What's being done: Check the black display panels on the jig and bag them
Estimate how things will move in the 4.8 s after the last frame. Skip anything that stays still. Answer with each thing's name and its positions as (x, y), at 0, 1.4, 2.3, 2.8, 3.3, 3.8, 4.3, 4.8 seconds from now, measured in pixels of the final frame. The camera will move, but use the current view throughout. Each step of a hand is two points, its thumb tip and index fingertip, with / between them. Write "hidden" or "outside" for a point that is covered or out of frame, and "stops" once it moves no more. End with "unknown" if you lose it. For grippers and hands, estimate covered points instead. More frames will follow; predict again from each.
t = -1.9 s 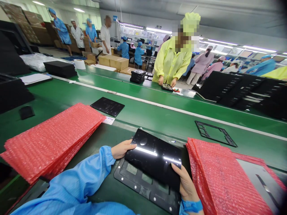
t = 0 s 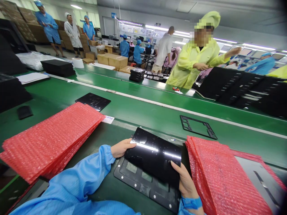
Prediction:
left hand: (138, 145)/(142, 143) (137, 145)/(142, 142) (137, 145)/(142, 143) (137, 145)/(142, 142) (138, 145)/(142, 143) (138, 145)/(142, 142) (138, 142)/(143, 145) (146, 114)/(145, 114)

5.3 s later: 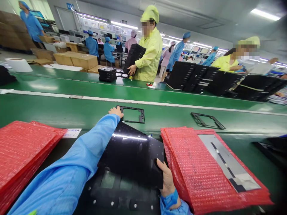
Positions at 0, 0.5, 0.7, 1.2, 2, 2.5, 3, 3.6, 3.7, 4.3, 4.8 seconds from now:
black display panel: (133, 154) (139, 148) (149, 139) (142, 152) (128, 175) (128, 174) (128, 173) (126, 174) stops
black plastic frame: (130, 115) (105, 139) (99, 175) (119, 195) hidden hidden hidden hidden hidden hidden hidden
left hand: (123, 111)/(121, 108) (100, 121)/(105, 120) (93, 140)/(98, 136) (103, 160)/(105, 152) (105, 168)/(107, 155) (106, 169)/(107, 157) (105, 170)/(105, 158) (103, 166)/(105, 158) (102, 166)/(105, 158) (105, 181)/(107, 157) (106, 175)/(105, 156)
right hand: (156, 158)/(153, 150) (162, 158)/(160, 153) (168, 156)/(164, 154) unknown

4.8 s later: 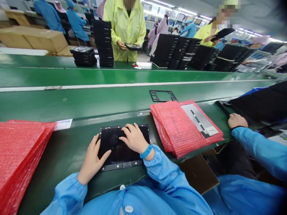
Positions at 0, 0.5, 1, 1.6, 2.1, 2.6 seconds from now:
black display panel: (123, 145) (119, 144) (113, 139) (114, 139) (110, 104) (102, 103)
left hand: (108, 149)/(104, 136) (96, 141)/(98, 135) (86, 140)/(87, 133) (99, 148)/(99, 142) (102, 106)/(101, 103) (92, 89)/(93, 88)
right hand: (120, 138)/(122, 129) (139, 136)/(139, 127) (144, 149)/(143, 135) (147, 143)/(145, 132) (161, 147)/(158, 140) (185, 138)/(183, 132)

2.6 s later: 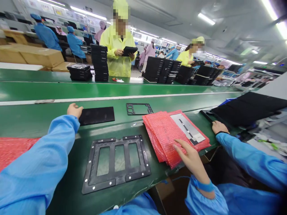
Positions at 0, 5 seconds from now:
black display panel: (96, 115) (22, 127)
black plastic frame: (139, 109) (103, 132)
left hand: (87, 103)/(88, 102) (82, 137)/(87, 131)
right hand: (175, 146)/(174, 140) (144, 147)/(145, 138)

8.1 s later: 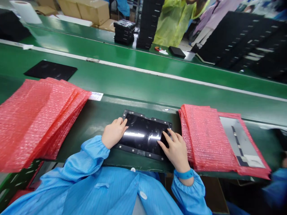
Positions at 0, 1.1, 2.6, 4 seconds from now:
black display panel: (143, 135) (147, 135) (144, 125) (147, 86)
left hand: (127, 126)/(126, 120) (129, 132)/(125, 117) (108, 113)/(115, 108) (137, 74)/(136, 72)
right hand: (159, 141)/(163, 132) (142, 127)/(143, 118) (169, 150)/(163, 137) (215, 148)/(220, 140)

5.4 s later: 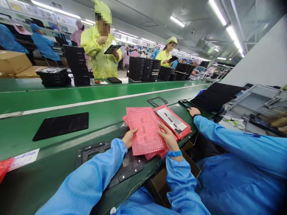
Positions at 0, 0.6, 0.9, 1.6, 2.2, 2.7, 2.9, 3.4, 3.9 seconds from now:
red bubble wrap bag: (145, 130) (125, 137) (95, 155) hidden hidden hidden hidden hidden hidden
black display panel: hidden (147, 129) (125, 138) (117, 139) (97, 187) (101, 153) (104, 150) (108, 145) (108, 146)
left hand: (139, 129)/(142, 127) (116, 132)/(121, 132) unknown
right hand: (158, 131)/(158, 123) (147, 136)/(145, 129) (136, 137)/(134, 131) (127, 138)/(126, 131) (112, 168)/(103, 162) unknown

